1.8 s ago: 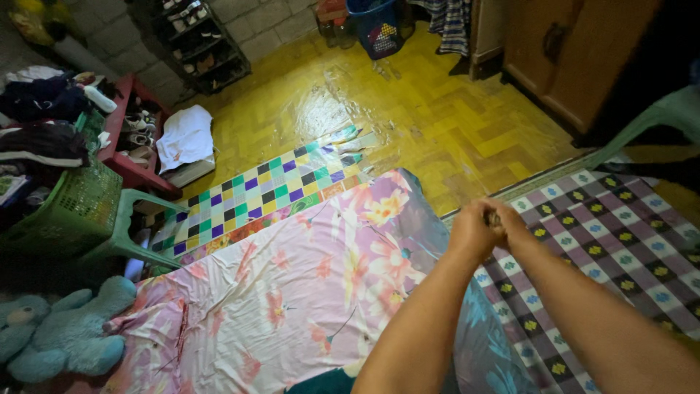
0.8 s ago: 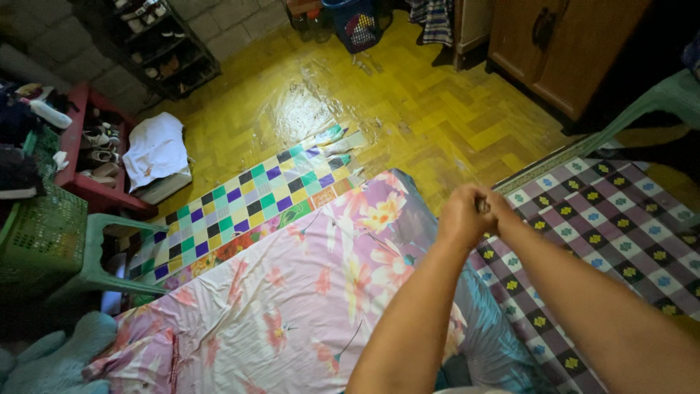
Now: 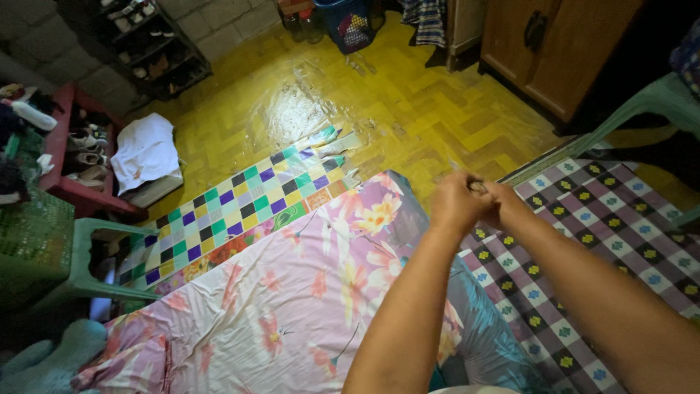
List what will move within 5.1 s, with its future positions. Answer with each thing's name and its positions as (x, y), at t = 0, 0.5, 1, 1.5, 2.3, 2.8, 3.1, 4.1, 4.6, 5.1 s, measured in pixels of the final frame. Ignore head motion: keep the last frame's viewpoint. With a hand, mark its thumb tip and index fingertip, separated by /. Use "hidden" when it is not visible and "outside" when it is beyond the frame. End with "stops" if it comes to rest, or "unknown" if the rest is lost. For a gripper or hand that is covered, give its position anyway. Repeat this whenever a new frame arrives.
brown stick broom: (479, 192) (501, 280) (494, 188) (519, 276) (495, 140) (493, 129) (484, 102) (498, 81) (510, 70) (488, 44)
left hand: (492, 194)/(477, 183) (502, 243)/(483, 237) (506, 188)/(492, 175) (508, 239)/(500, 240) (505, 126)/(490, 121) (496, 77)/(484, 78) (494, 80)/(486, 75) (504, 61)/(494, 61) (479, 24)/(473, 34) (489, 31)/(481, 26)
right hand: (469, 204)/(471, 202) (481, 257)/(482, 250) (473, 188)/(471, 183) (491, 268)/(506, 268) (470, 147)/(473, 144) (476, 127)/(475, 120) (471, 93)/(462, 102) (474, 95)/(474, 100) (467, 63)/(479, 66) (479, 53)/(478, 53)

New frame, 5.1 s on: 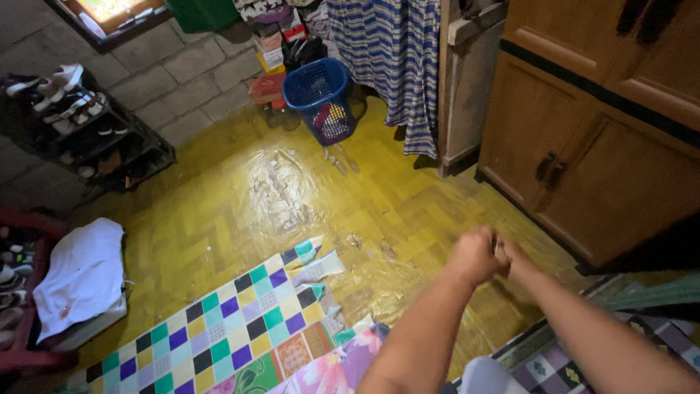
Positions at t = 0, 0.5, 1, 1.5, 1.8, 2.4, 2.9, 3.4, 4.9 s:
brown stick broom: (501, 254) (503, 211) (496, 176) (550, 126) (573, 153) (658, 256) (689, 367) outside outside
left hand: (507, 261)/(493, 245) (496, 177)/(479, 163) (498, 170)/(490, 162) (553, 113)/(552, 106) (578, 134)/(580, 134) (627, 251)/(631, 252) (657, 336)/(640, 346) (591, 378)/outside outside
right hand: (485, 247)/(482, 243) (482, 202)/(485, 195) (498, 179)/(492, 180) (528, 151)/(534, 147) (550, 154)/(557, 149) (636, 240)/(661, 240) (663, 372)/(673, 377) outside outside

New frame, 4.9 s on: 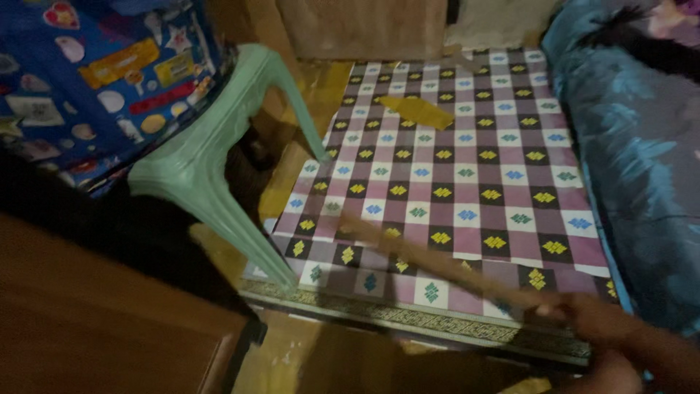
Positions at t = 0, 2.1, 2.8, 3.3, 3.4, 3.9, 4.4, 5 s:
brown stick broom: (481, 285) (554, 233) (522, 207) (492, 164) (504, 163) (492, 164) (504, 180) (510, 142)
left hand: (652, 326)/(671, 338) (574, 318)/(555, 308) (513, 289)/(511, 286) (511, 235)/(506, 231) (509, 234)/(508, 230) (506, 210)/(499, 208) (489, 219)/(496, 216) (497, 193)/(499, 191)
right hand: (545, 306)/(548, 308) (538, 266)/(550, 267) (506, 234)/(516, 225) (485, 173)/(492, 164) (497, 175)/(505, 168) (498, 173)/(503, 170) (495, 205)/(513, 194) (502, 156)/(509, 146)

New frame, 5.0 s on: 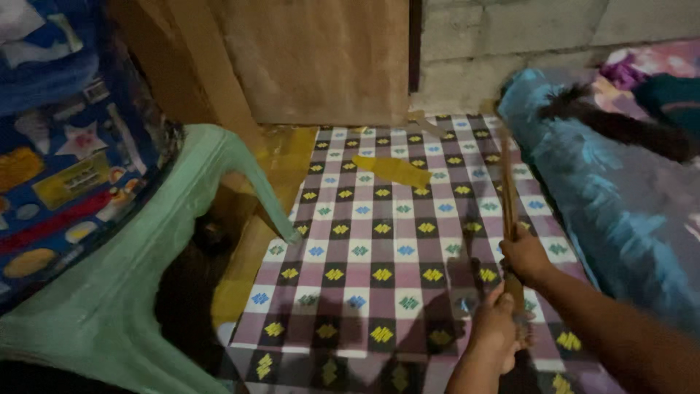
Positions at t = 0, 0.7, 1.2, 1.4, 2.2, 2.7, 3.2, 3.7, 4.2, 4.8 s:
brown stick broom: (510, 230) (539, 222) (523, 217) (490, 255) (437, 271) (452, 243) (422, 244) (407, 277) (487, 223) (520, 187)
yellow linoleum scrap with gray backing: (392, 170) (392, 170) (392, 170) (392, 170) (392, 170) (392, 170) (392, 170) (392, 170) (392, 170) (422, 136)
left hand: (507, 294)/(506, 288) (549, 285)/(542, 278) (602, 319)/(573, 298) (588, 322)/(575, 318) (527, 261)/(541, 273) (505, 256)/(519, 266) (459, 266)/(465, 281) (465, 295)/(464, 311) (580, 253)/(570, 265) (597, 251)/(590, 263)
right hand: (502, 244)/(506, 232) (524, 240)/(524, 233) (531, 242)/(527, 214) (540, 288)/(522, 263) (481, 275)/(466, 267) (470, 258)/(455, 242) (438, 267)/(434, 254) (444, 308)/(428, 294) (536, 248)/(522, 231) (558, 219)/(553, 210)

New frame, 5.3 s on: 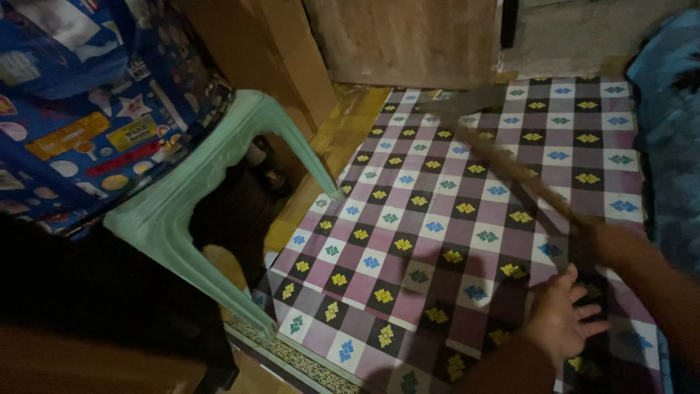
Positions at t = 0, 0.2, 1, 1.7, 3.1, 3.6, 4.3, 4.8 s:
brown stick broom: (541, 192) (506, 199) (483, 200) (469, 201) (460, 223) (553, 250) (554, 235) (591, 233)
left hand: (569, 265)/(568, 281) (554, 260)/(558, 280) (513, 247)/(535, 272) (483, 257)/(512, 266) (506, 300)/(505, 300) (511, 350)/(497, 311) (541, 316)/(521, 286) (570, 315)/(553, 285)
right hand: (578, 242)/(580, 230) (540, 246)/(531, 218) (495, 229)/(495, 206) (471, 221)/(475, 203) (457, 241)/(479, 228) (514, 289)/(509, 302) (536, 255)/(532, 273) (570, 257)/(568, 273)

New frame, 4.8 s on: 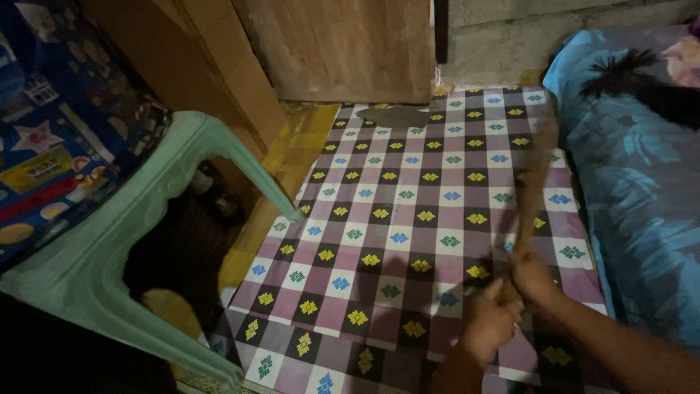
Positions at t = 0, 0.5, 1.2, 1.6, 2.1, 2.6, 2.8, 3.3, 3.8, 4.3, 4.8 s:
brown stick broom: (525, 228) (513, 211) (538, 218) (511, 196) (507, 215) (519, 239) (510, 217) (512, 201) (528, 220) (535, 229) (523, 288)
left hand: (519, 305)/(501, 279) (521, 298)/(498, 268) (539, 295)/(520, 277) (530, 289)/(507, 264) (538, 304)/(519, 283) (537, 321)/(519, 302) (535, 302)/(510, 276) (552, 269)/(531, 250) (558, 297)/(543, 277) (558, 315)/(545, 294) outside/(539, 378)
right hand: (511, 252)/(511, 266) (502, 242)/(509, 238) (522, 243)/(525, 242) (505, 225)/(508, 208) (507, 252)/(509, 239) (511, 268)/(509, 266) (508, 247)/(508, 239) (520, 218)/(513, 221) (523, 236)/(516, 235) (536, 252)/(546, 241) (519, 313)/(533, 298)

